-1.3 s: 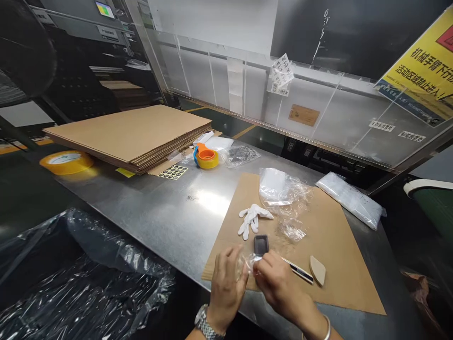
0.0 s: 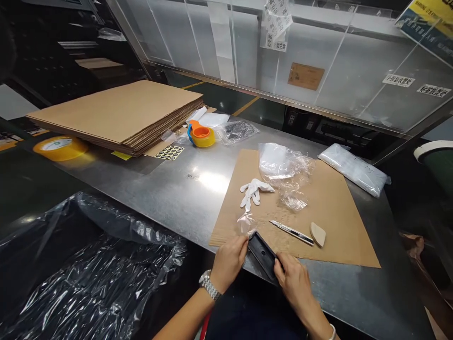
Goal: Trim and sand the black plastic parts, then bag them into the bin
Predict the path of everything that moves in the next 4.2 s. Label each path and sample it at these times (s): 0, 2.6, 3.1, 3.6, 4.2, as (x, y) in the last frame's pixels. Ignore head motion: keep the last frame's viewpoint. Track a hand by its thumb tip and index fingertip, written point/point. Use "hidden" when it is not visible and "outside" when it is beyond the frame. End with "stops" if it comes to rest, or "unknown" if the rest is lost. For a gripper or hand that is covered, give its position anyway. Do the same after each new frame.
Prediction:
black plastic housing: hidden outside outside (316, 224) (254, 259)
right hand: (278, 260)/(274, 263) outside outside (367, 237)/(364, 203) (308, 230)/(311, 221)

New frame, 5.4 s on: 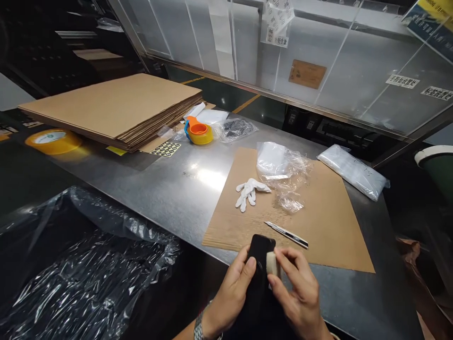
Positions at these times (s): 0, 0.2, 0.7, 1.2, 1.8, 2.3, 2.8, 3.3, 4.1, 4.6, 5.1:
black plastic housing: (259, 269) (248, 268) (263, 281) (261, 275) (250, 269) (248, 272) (259, 283) (254, 282) (245, 326) (247, 330) (250, 322)
beige wedge-shaped sanding block: (272, 264) (251, 320) (270, 256) (257, 275) (260, 284) (299, 252) (318, 236) stops
left hand: (253, 257)/(258, 244) (250, 247)/(255, 246) (266, 306)/(263, 250) (269, 293)/(268, 254) (243, 245)/(262, 254) (246, 250)/(259, 246) (249, 294)/(267, 270) (249, 301)/(248, 251) (244, 282)/(263, 333) (245, 288)/outside (249, 277)/(272, 306)
right hand: (275, 284)/(272, 258) (261, 319)/(257, 289) (276, 270)/(269, 249) (268, 275)/(257, 256) (264, 300)/(256, 275) (301, 257)/(300, 244) (285, 243)/(279, 236) (256, 284)/(259, 265) (268, 295)/(259, 284) (267, 299)/(265, 302) (276, 269)/(278, 278)

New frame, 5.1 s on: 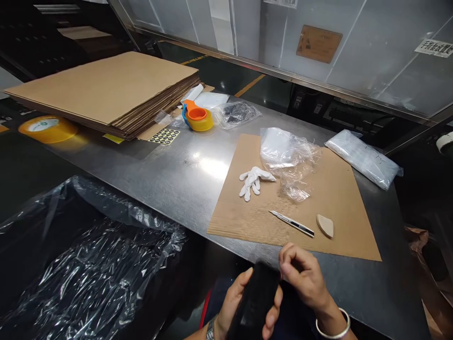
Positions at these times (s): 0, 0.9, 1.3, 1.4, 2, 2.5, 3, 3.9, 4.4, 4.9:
black plastic housing: (256, 301) (236, 245) (233, 249) (233, 249) (229, 250) (230, 252) (233, 253) (233, 253) (229, 249) (230, 248)
utility knife: (292, 223) (282, 271) (265, 288) (264, 287) (259, 286) (260, 286) (264, 287) (256, 293) (249, 305) (247, 305)
left hand: (255, 265)/(280, 294) (224, 221)/(245, 216) (219, 225)/(239, 222) (218, 226)/(239, 222) (217, 226)/(237, 227) (217, 229)/(241, 234) (221, 230)/(243, 235) (221, 229)/(243, 229) (215, 228)/(240, 232) (215, 227)/(241, 231)
right hand: (283, 259)/(285, 267) (284, 276)/(278, 269) (269, 294)/(267, 271) (267, 293)/(266, 268) (265, 293)/(265, 270) (265, 291)/(266, 273) (267, 290)/(269, 273) (264, 296)/(264, 279) (248, 291)/(251, 316) (245, 291)/(256, 319)

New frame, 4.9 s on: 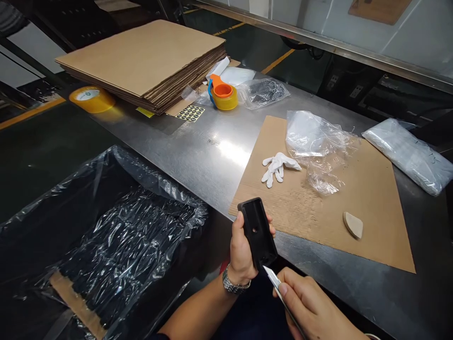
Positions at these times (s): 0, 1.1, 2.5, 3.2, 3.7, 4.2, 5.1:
black plastic housing: (258, 233) (253, 232) (276, 255) (283, 271) (285, 278) (285, 289) (281, 282)
utility knife: (284, 298) (280, 297) (332, 234) stops
left hand: (243, 210)/(269, 218) (236, 214)/(260, 214) (273, 227)/(284, 248) (283, 236)/(287, 257) (284, 239)/(297, 257) (282, 245)/(308, 285) (279, 242)/(300, 267)
right hand: (273, 280)/(282, 308) (270, 276)/(272, 302) (271, 293)/(263, 291) (275, 300)/(267, 290) (276, 297)/(268, 296) (293, 246)/(286, 244) (301, 245)/(296, 250)

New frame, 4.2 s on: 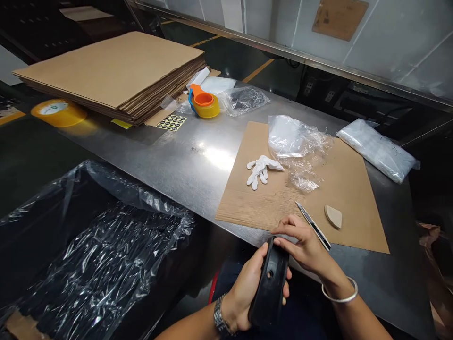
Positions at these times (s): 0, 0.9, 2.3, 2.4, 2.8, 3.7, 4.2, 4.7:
black plastic housing: (270, 282) (265, 277) (264, 270) (262, 266) (264, 268) (259, 254) (252, 230) (275, 234)
left hand: (267, 242)/(291, 276) (262, 239)/(284, 259) (256, 238)/(272, 251) (256, 235)/(275, 250) (257, 234)/(282, 254) (255, 225)/(279, 239) (247, 205)/(268, 211) (279, 239)/(278, 211)
right hand: (275, 241)/(269, 240) (283, 238)/(280, 245) (273, 260)/(271, 246) (272, 272)/(270, 247) (274, 253)/(275, 250) (280, 237)/(273, 235) (280, 229)/(274, 220) (279, 219)/(277, 205)

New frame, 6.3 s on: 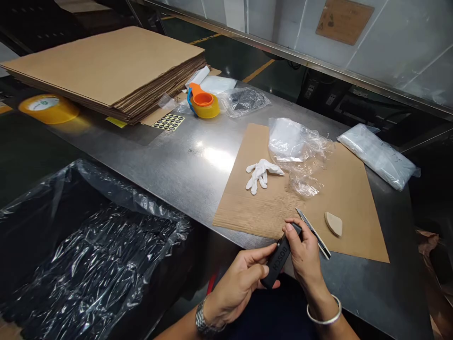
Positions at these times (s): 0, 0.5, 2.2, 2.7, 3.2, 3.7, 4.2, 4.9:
black plastic housing: (281, 256) (281, 255) (288, 203) (284, 220) stops
small clear plastic bag: hidden hidden (307, 154) (306, 156) (319, 156) (288, 188) (271, 207) (265, 219)
left hand: (274, 271)/(284, 248) (274, 259)/(283, 247) (286, 195)/(290, 188) (308, 150)/(304, 150) unknown
right hand: (286, 224)/(285, 222) (287, 224)/(284, 223) (304, 148)/(304, 146) (304, 150)/(304, 149) (330, 151)/(324, 154) (302, 192)/(299, 183) (288, 204)/(293, 213) (271, 224)/(270, 228)

